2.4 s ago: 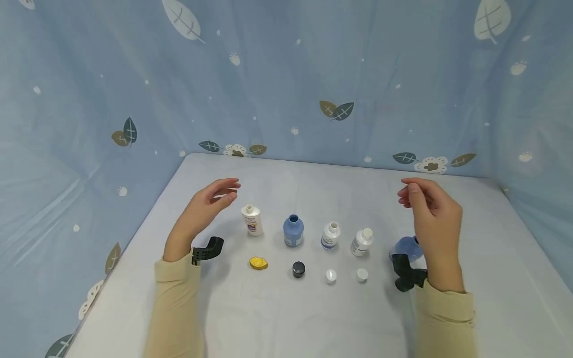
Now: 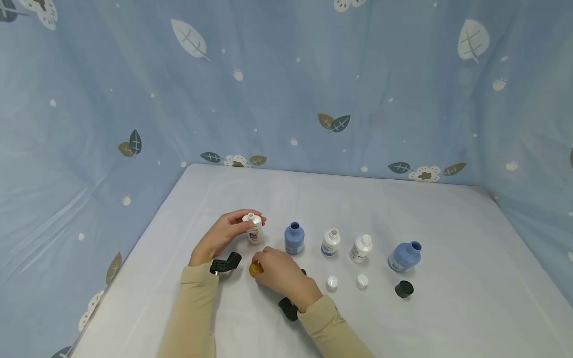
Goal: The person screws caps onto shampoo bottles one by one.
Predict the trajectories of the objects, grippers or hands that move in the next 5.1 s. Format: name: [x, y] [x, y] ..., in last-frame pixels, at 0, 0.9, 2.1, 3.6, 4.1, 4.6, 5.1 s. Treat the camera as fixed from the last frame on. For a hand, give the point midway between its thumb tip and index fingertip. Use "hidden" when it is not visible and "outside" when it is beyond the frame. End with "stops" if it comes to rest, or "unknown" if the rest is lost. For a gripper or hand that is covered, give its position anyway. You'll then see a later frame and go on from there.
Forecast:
yellow oval bottle cap: [256, 270] [248, 227] [252, 214] stops
right hand: [251, 273] [244, 226] [249, 215] stops

